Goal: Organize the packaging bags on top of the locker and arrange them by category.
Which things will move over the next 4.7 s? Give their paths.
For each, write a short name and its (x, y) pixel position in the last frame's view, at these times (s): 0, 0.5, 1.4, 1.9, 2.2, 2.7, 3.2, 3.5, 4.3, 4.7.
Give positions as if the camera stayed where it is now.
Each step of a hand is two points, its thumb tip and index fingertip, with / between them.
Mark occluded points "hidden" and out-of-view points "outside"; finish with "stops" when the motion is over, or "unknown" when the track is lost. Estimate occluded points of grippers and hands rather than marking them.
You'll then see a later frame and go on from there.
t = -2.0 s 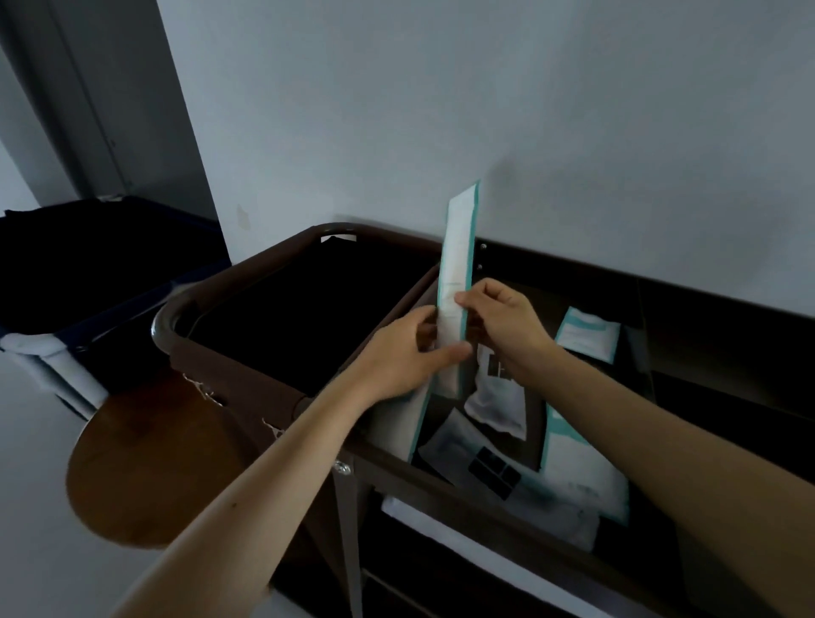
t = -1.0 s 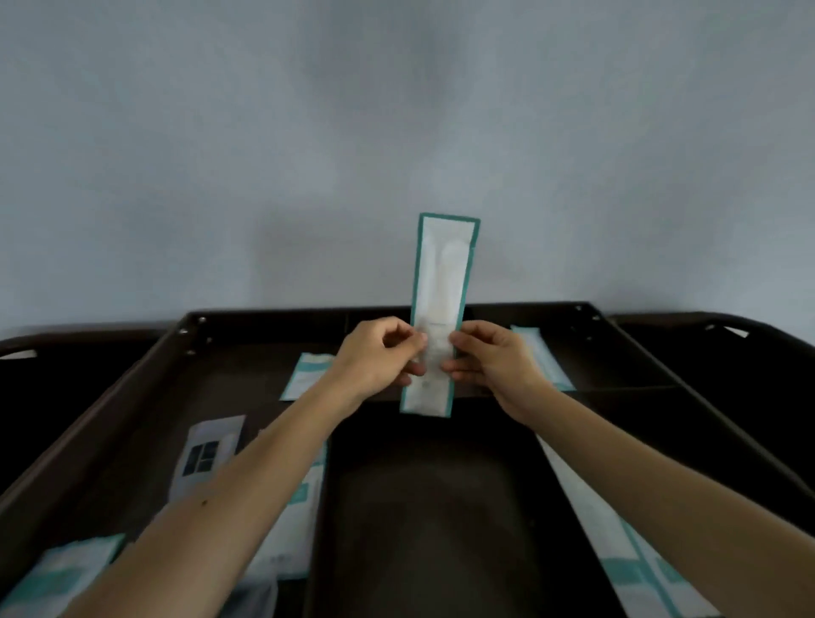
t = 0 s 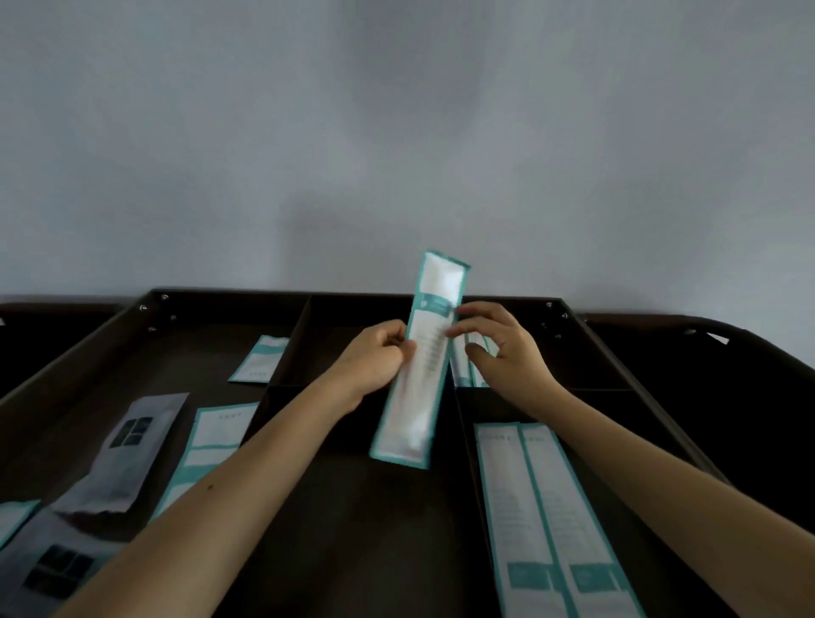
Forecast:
long white packet with teal border: (422, 359) (419, 339) (528, 346) (514, 357) (512, 353) (531, 355) stops
frosted packet with black squares logo: (126, 452) (126, 452) (126, 452) (126, 452) (126, 452) (126, 452) (126, 452) (144, 449) (115, 420) (124, 406)
frosted packet with black squares logo: (53, 570) (53, 570) (53, 570) (53, 570) (53, 570) (53, 570) (53, 570) (53, 570) (45, 575) (93, 490)
left hand: (413, 344)/(414, 351) (412, 307)/(419, 308) (530, 371)/(524, 344) (529, 378)/(521, 364) (527, 369)/(517, 360) (408, 336)/(409, 325) (145, 423)/(139, 403) (147, 454)/(119, 400) (127, 420)/(121, 414) (135, 416)/(133, 411)
right hand: (468, 341)/(446, 334) (450, 335)/(452, 323) (550, 359)/(560, 362) (544, 380)/(552, 382) (537, 375)/(541, 371) (407, 343)/(402, 341) (175, 420)/(179, 410) (166, 424)/(183, 421) (92, 585)/(136, 550) (153, 441)/(137, 439)

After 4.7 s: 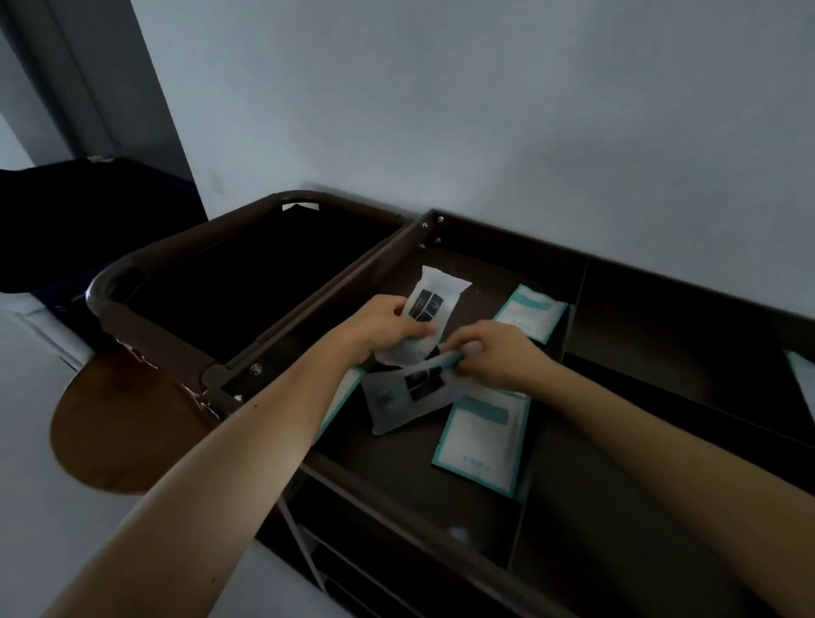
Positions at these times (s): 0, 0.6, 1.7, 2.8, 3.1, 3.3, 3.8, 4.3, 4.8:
frosted packet with black squares logo: (424, 315) (467, 310) (623, 321) (609, 349) (609, 346) (613, 347) (622, 343) stops
frosted packet with black squares logo: (418, 386) (506, 337) (691, 340) (641, 349) (645, 351) (654, 357) (677, 372) (671, 364) (671, 364)
left hand: (437, 329)/(431, 322) (486, 329)/(487, 317) (645, 293)/(626, 314) (613, 338)/(628, 339) (612, 348)/(623, 345) (617, 355)/(623, 349) (613, 299)/(631, 282) (514, 323)/(503, 292) (524, 325)/(492, 294)
right hand: (453, 359)/(438, 351) (509, 287)/(523, 276) (695, 334)/(685, 326) (634, 364)/(635, 343) (638, 377)/(641, 367) (647, 379)/(650, 380) (696, 352)/(694, 331) (542, 313)/(539, 298) (536, 308)/(527, 310)

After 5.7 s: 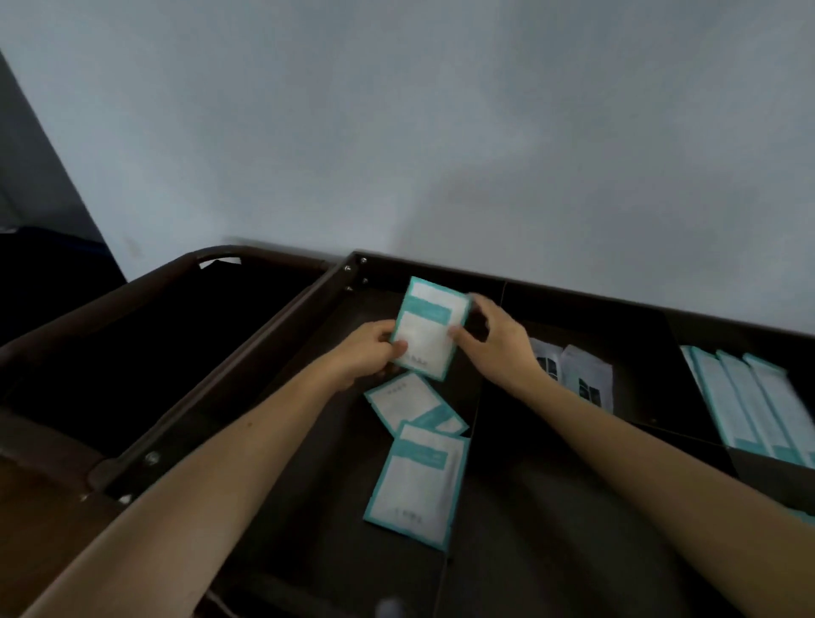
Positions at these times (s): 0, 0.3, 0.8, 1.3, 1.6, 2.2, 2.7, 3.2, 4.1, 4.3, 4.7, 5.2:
small white sachet with teal border: (429, 327) (414, 385) (367, 361) (342, 345) (344, 341) (349, 334) (322, 331) (326, 326) (328, 320) (316, 320) (328, 315) (329, 318)
small white sachet with teal border: (414, 405) (414, 405) (414, 405) (410, 377) (417, 348) (403, 328) (375, 320) (384, 329) (381, 316) (370, 316) (366, 298) (362, 309)
small white sachet with teal border: (418, 484) (418, 484) (418, 484) (418, 484) (418, 484) (418, 484) (418, 484) (371, 479) (419, 360) (451, 313) (410, 308) (404, 311)
left hand: (406, 345)/(417, 341) (388, 353)/(393, 353) (362, 369)/(364, 364) (335, 353)/(335, 348) (341, 347)/(341, 342) (379, 354)/(375, 339) (352, 346)/(344, 332) (360, 354)/(348, 337) (363, 349)/(353, 332) (353, 343)/(343, 328) (371, 336)/(359, 320) (378, 347)/(361, 321)
right hand: (448, 327)/(466, 295) (414, 363)/(406, 353) (398, 367)/(411, 369) (401, 354)/(419, 323) (423, 320)/(438, 298) (421, 310)/(424, 310) (386, 520)/(355, 427) (363, 436)/(371, 431) (435, 330)/(440, 339) (466, 319)/(472, 318) (416, 329)/(417, 331) (386, 346)/(397, 344)

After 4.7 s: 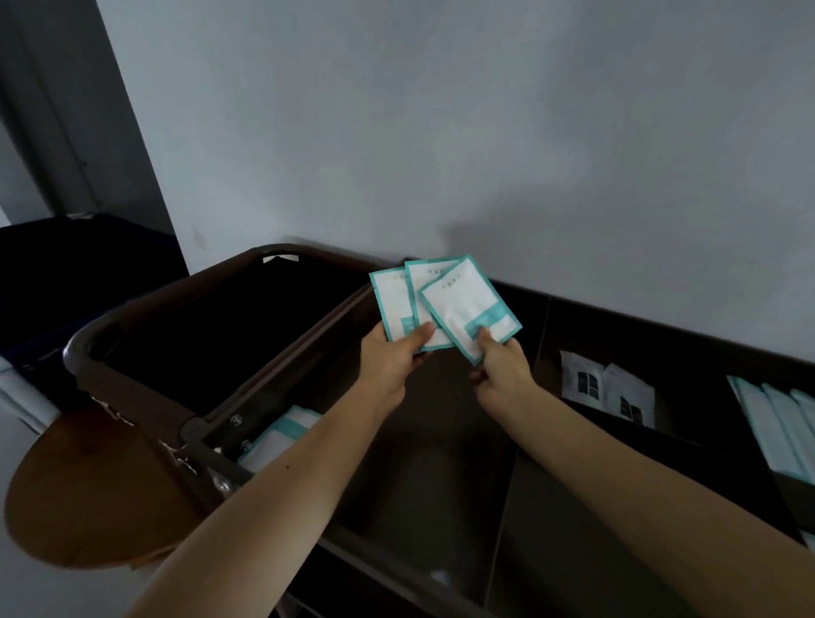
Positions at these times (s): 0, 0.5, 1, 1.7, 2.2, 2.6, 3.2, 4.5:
small white sachet with teal border: (396, 307) (396, 311) (439, 301) (558, 480) (553, 497) (556, 492) (549, 466) (549, 466)
small white sachet with teal border: (428, 297) (422, 306) (477, 305) (594, 488) (584, 509) (598, 515) (583, 477) (583, 477)
small white sachet with teal border: (470, 308) (464, 310) (529, 311) (686, 528) (652, 549) (674, 553) (678, 579) (678, 579)
small white sachet with teal border: (279, 438) (279, 438) (279, 438) (279, 438) (279, 438) (279, 438) (279, 438) (337, 406)
left hand: (433, 329)/(424, 315) (439, 340)/(425, 316) (479, 336)/(472, 304) (593, 511)/(580, 440) (593, 537)/(566, 472) (604, 557)/(606, 483) (565, 471)/(564, 401) (289, 389)/(297, 373)
right hand: (474, 328)/(475, 330) (446, 341)/(453, 341) (518, 309)/(521, 308) (654, 518)/(675, 506) (637, 533)/(708, 498) (615, 587)/(614, 486) (575, 481)/(581, 397) (334, 393)/(335, 390)

